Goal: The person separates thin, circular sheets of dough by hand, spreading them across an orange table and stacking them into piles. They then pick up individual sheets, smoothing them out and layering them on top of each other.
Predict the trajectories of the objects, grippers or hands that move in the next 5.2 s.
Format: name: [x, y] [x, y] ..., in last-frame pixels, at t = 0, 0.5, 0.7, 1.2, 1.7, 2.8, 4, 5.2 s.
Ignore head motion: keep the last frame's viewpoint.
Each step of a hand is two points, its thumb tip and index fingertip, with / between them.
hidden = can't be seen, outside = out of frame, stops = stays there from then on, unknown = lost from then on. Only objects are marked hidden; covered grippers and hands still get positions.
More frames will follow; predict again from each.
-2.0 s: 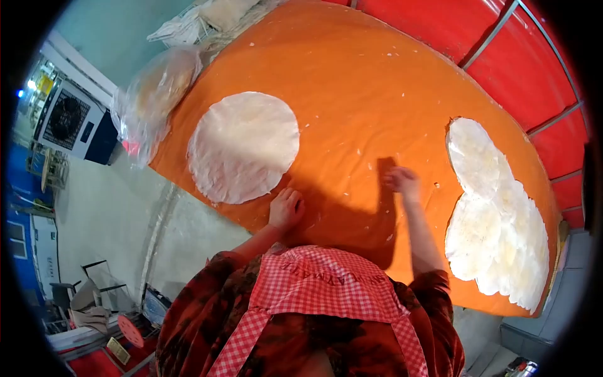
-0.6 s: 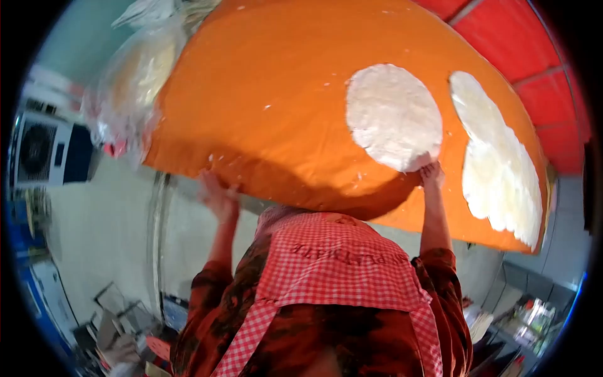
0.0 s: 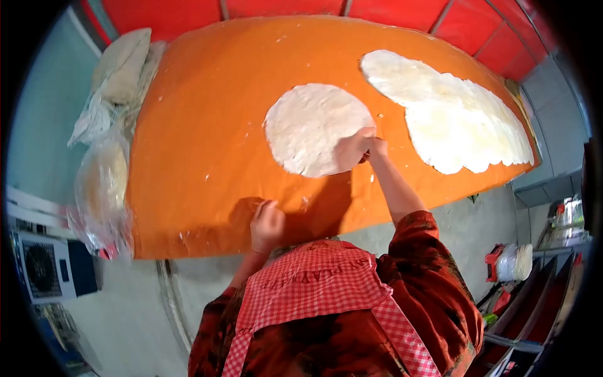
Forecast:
thin round dough sheet: [318, 129] [359, 141] [361, 139] [353, 136] [349, 134] [450, 35] [402, 73] [397, 81]
left hand: [279, 213]/[275, 203] [334, 198]/[339, 198] [336, 190]/[343, 192] [341, 180]/[342, 179] [342, 180]/[346, 179] [347, 150]/[345, 152] stops
right hand: [364, 138]/[364, 138] [381, 166]/[379, 170] [381, 167]/[377, 171] [388, 155]/[380, 154] [385, 140]/[380, 140] [442, 15]/[439, 14] [396, 100]/[395, 85] [381, 117]/[380, 114]

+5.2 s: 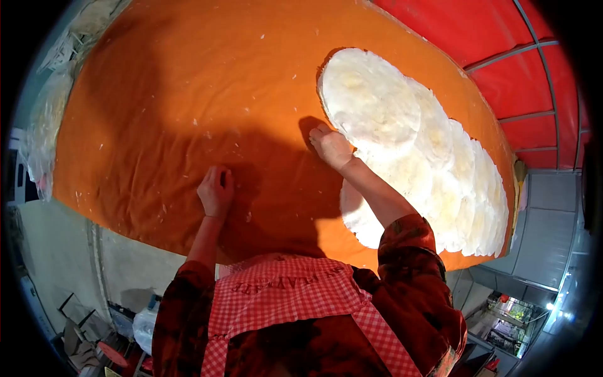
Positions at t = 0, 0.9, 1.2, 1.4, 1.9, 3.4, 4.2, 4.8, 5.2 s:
thin round dough sheet: [369, 102] [369, 102] [369, 102] [369, 102] [369, 102] [262, 161] stops
left hand: [227, 170]/[225, 172] [228, 171]/[225, 172] [227, 170]/[224, 171] [227, 172]/[223, 173] [227, 171]/[224, 173] [179, 182]/[207, 169] [203, 196]/[209, 188] stops
right hand: [315, 141]/[316, 137] [337, 124]/[326, 110] [323, 137]/[315, 129] [295, 167]/[287, 167] [399, 83]/[394, 80] [248, 219]/[248, 212] [318, 202]/[318, 207] [319, 204]/[323, 205] [322, 201]/[330, 200]

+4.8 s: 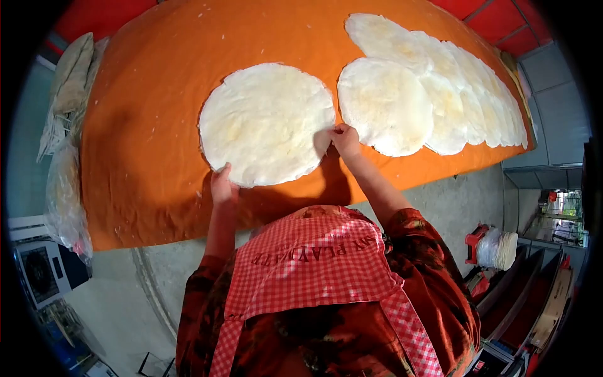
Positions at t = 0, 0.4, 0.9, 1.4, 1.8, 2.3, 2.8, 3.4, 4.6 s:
thin round dough sheet: [268, 124] [268, 123] [269, 124] [255, 133] [253, 126] [254, 128] stops
left hand: [229, 164]/[229, 156] [228, 164]/[227, 155] [228, 166]/[228, 159] [209, 172]/[208, 170] [280, 150]/[266, 129] [287, 153]/[271, 133] [312, 128]/[307, 105] stops
right hand: [328, 132]/[332, 132] [329, 128]/[336, 125] [327, 134]/[326, 136] [322, 127]/[324, 133] [319, 109]/[321, 115] [324, 110]/[324, 110] [320, 104]/[321, 103] [322, 108]/[321, 111] [321, 98]/[321, 102]

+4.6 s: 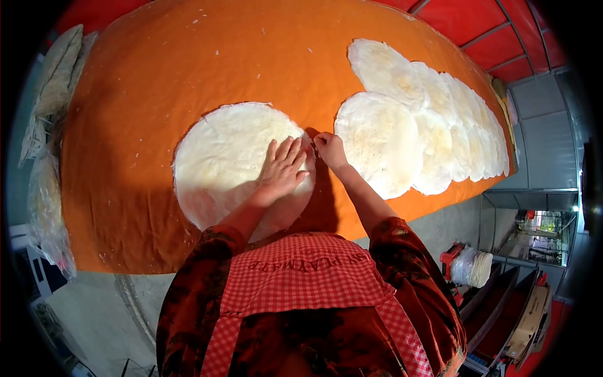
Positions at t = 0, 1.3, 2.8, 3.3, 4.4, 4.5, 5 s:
thin round dough sheet: [243, 168] [241, 166] [229, 176] [223, 191] stops
left hand: [307, 173]/[303, 153] [297, 158]/[297, 141] [225, 201]/[213, 185] [223, 201]/[201, 186] [221, 201]/[197, 185] [211, 192]/[187, 178] [208, 189]/[183, 175]
right hand: [316, 138]/[316, 141] [307, 118]/[313, 119] [271, 140]/[265, 132] [168, 188]/[162, 186] [156, 156]/[152, 152] [167, 168]/[164, 163] [166, 160]/[164, 157]

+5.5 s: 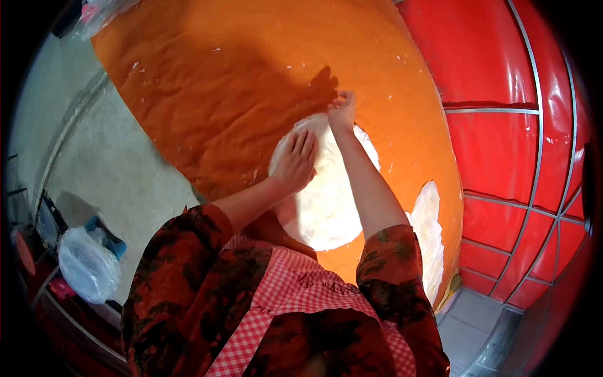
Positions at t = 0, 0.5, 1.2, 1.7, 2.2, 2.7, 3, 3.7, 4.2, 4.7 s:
round white dough sheet: [399, 253] [399, 253] [399, 253] [399, 253] [399, 253] [399, 253] [399, 253] [384, 251] [394, 262] [444, 272]
left hand: [314, 171]/[314, 141] [305, 199]/[306, 183] [304, 197]/[314, 179] [292, 174]/[278, 149] [288, 149]/[279, 136] [286, 166]/[288, 165] [292, 175]/[291, 161] [296, 192]/[292, 179] [348, 290]/[345, 286] [380, 264]/[386, 257]
right hand: [332, 100]/[332, 94] [271, 167]/[272, 165] [286, 142]/[287, 140] [350, 236]/[361, 231] [339, 242]/[335, 238] [364, 243]/[364, 235] [354, 235]/[351, 231] [383, 281]/[384, 283] [404, 280]/[404, 275] [470, 290]/[476, 278]

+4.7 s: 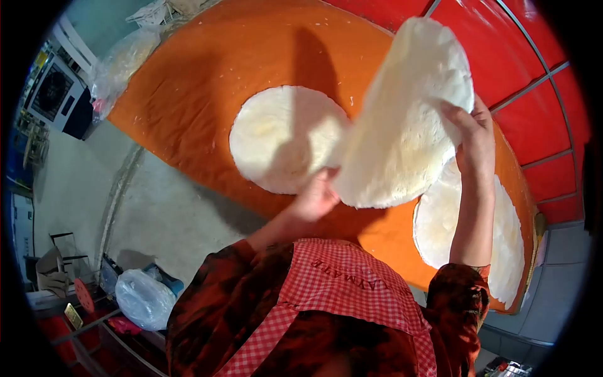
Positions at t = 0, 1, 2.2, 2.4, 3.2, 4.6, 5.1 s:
round white dough sheet: [405, 123] [296, 140] [297, 139] [319, 143] [355, 168] stops
thin translucent dough sheet: [441, 139] [441, 139] [441, 139] [441, 139] [439, 146] [436, 145] [470, 115]
left hand: [335, 166]/[348, 161] [247, 158]/[242, 151] [247, 140]/[239, 138] [272, 141]/[271, 139] [340, 203]/[336, 199] [362, 225]/[361, 221] [360, 231]/[357, 226]
right hand: [448, 106]/[443, 86] [341, 160]/[347, 158] [344, 147]/[344, 144] [365, 152]/[367, 149] [467, 188]/[467, 188] [469, 166]/[469, 165] [507, 121]/[500, 107]

